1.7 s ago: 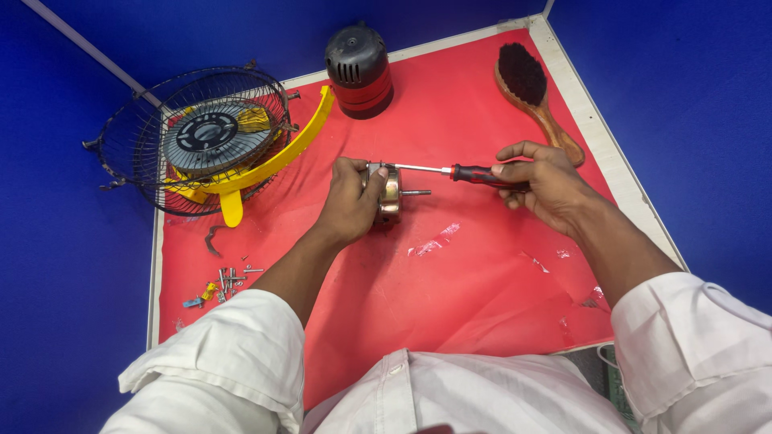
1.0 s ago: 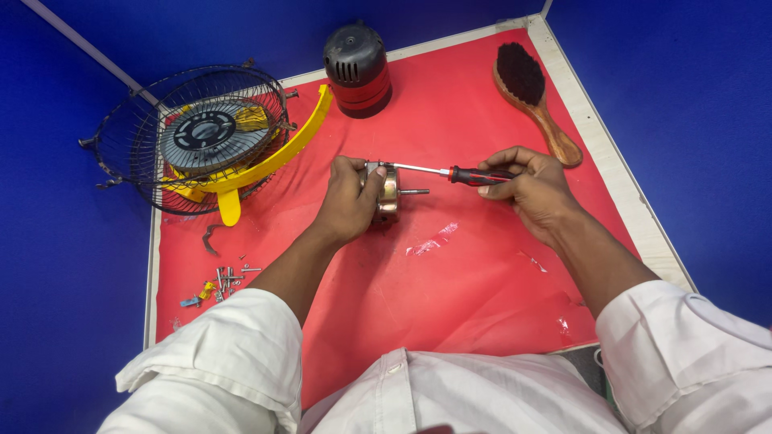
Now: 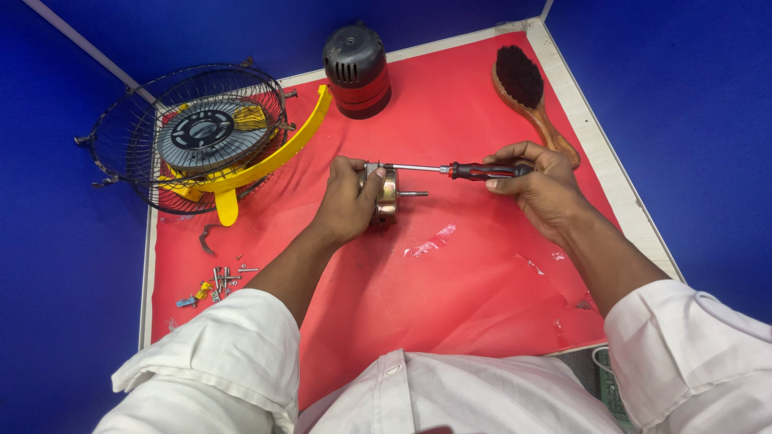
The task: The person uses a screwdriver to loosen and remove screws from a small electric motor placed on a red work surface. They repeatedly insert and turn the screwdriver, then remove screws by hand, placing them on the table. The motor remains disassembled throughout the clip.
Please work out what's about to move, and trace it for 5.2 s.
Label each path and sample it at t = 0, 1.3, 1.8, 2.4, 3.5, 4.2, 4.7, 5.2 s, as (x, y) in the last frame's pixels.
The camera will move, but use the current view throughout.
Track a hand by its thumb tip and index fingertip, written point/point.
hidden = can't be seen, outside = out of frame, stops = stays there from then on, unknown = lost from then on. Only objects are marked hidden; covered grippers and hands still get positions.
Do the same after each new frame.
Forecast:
right hand: (497, 183)/(498, 160) (492, 181)/(493, 165) (498, 173)/(501, 154) (500, 178)/(502, 161) (491, 183)/(491, 160) (498, 152)/(484, 175) (489, 171)/(489, 173) (484, 179)/(484, 190)

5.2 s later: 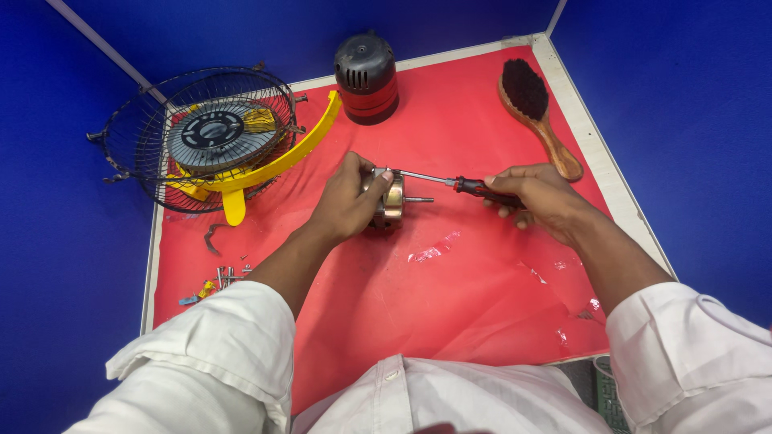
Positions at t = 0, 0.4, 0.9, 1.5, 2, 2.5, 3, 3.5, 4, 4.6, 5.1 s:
screwdriver with black and red handle: (463, 184) (470, 190) (474, 201) (505, 220) stops
small metal electric motor: (387, 199) (385, 199) (386, 198) (387, 197) (388, 205) (389, 204) (383, 202) (375, 202) (375, 202) (368, 206) (362, 206)
small metal screw: (394, 171) (401, 173) (427, 180) (425, 191) (423, 200) (422, 205) (411, 164) (380, 151) (367, 152) (323, 182) (239, 252)
left hand: (387, 174)/(367, 171) (381, 168)/(372, 173) (372, 170)/(368, 174) (376, 169)/(371, 174) (378, 175)/(374, 177) (378, 172)/(374, 177) (372, 162)/(369, 168) (368, 161)/(366, 151) (363, 152)/(357, 146) (317, 173)/(316, 168) (236, 246)/(234, 244)
right hand: (490, 184)/(489, 195) (492, 205)/(486, 195) (493, 216)/(497, 201) (437, 209)/(417, 178) (447, 211)/(418, 197) (431, 207)/(430, 204) (416, 168)/(411, 161) (387, 156)/(385, 149) (373, 162)/(372, 155) (365, 182)/(364, 171) (364, 193)/(358, 181)

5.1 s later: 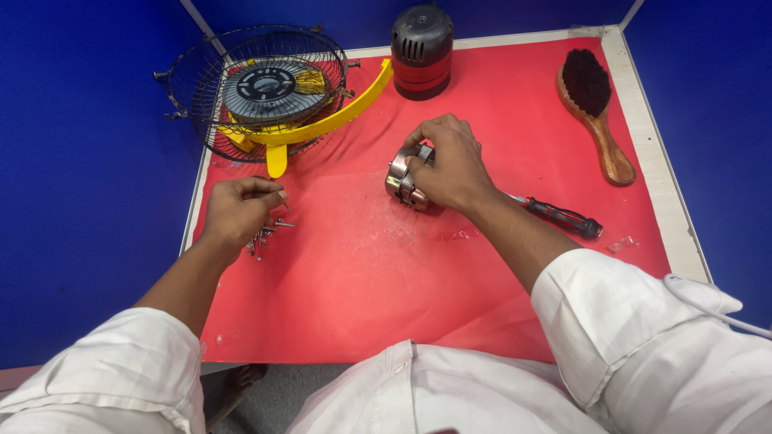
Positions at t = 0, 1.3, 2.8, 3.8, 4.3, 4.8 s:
screwdriver with black and red handle: (536, 207) (536, 207) (539, 191) (506, 194) (509, 197) (516, 187)
small metal electric motor: (410, 176) (416, 175) (428, 156) (428, 163) stops
left hand: (282, 196)/(280, 194) (347, 154)/(281, 100) (440, 184)/(420, 135) (414, 184)/(409, 169) stops
right hand: (415, 163)/(411, 149) (414, 181)/(434, 84) (542, 210)/(545, 199) (519, 204)/(514, 198) (525, 207)/(517, 201) (537, 194)/(536, 188)

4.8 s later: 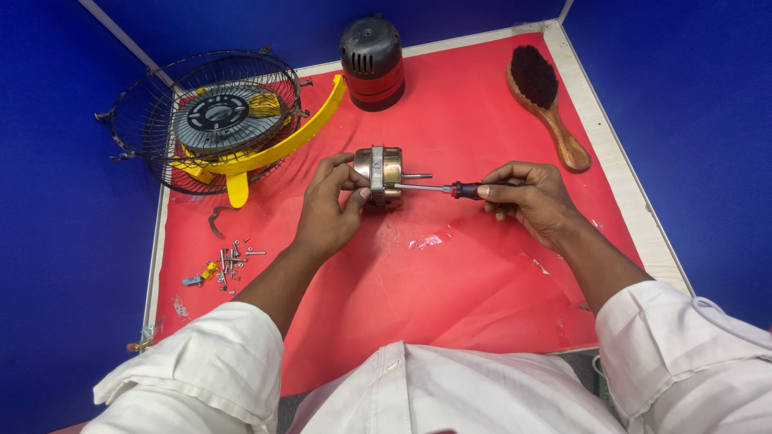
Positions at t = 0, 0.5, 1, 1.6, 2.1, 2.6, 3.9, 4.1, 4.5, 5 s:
right hand: (485, 191)/(484, 186) (489, 189)/(488, 183) (490, 198)/(487, 180) (493, 170)/(491, 167) (498, 159)/(498, 173) (495, 167)/(497, 171) (497, 177)/(499, 170) (499, 186)/(502, 173) (501, 176)/(502, 170) (500, 176)/(496, 176)

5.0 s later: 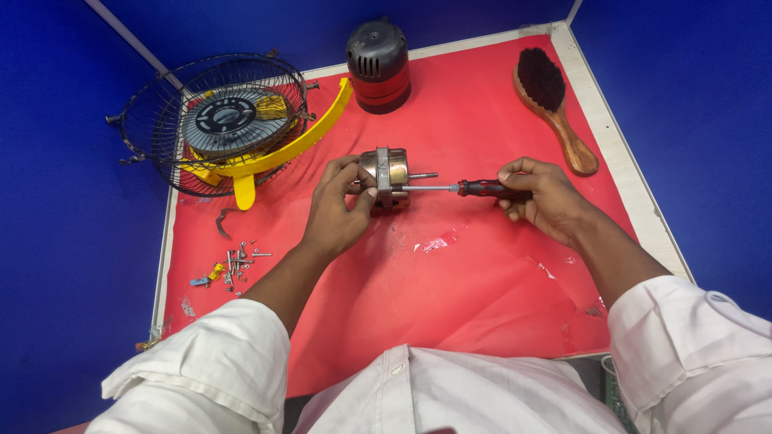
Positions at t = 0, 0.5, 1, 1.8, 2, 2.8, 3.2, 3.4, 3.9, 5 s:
right hand: (505, 179)/(501, 179) (499, 172)/(494, 182) (510, 165)/(500, 181) (503, 185)/(504, 164) (499, 161)/(492, 177) (499, 187)/(498, 172) (502, 189)/(501, 175) (498, 172)/(491, 182) (495, 172)/(484, 189) (511, 190)/(511, 173)

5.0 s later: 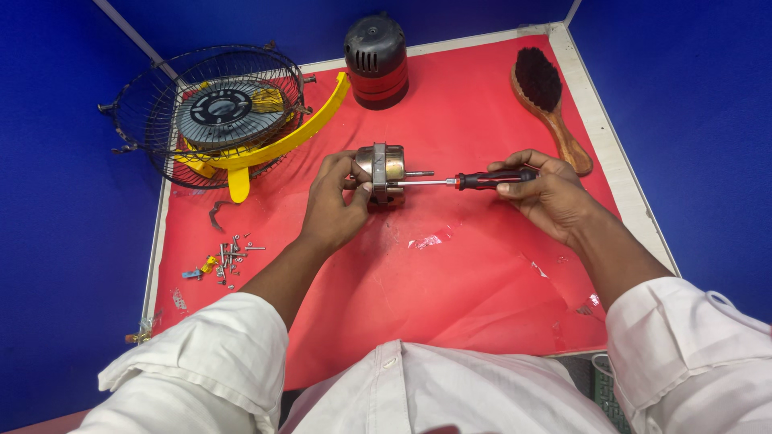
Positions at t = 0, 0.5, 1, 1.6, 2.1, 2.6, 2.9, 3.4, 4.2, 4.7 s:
right hand: (511, 187)/(512, 170) (504, 186)/(507, 175) (502, 188)/(501, 175) (500, 175)/(486, 190) (495, 168)/(481, 182) (499, 176)/(499, 166) (503, 164)/(497, 168) (501, 171)/(494, 181) (507, 191)/(506, 170) (502, 182)/(502, 169)

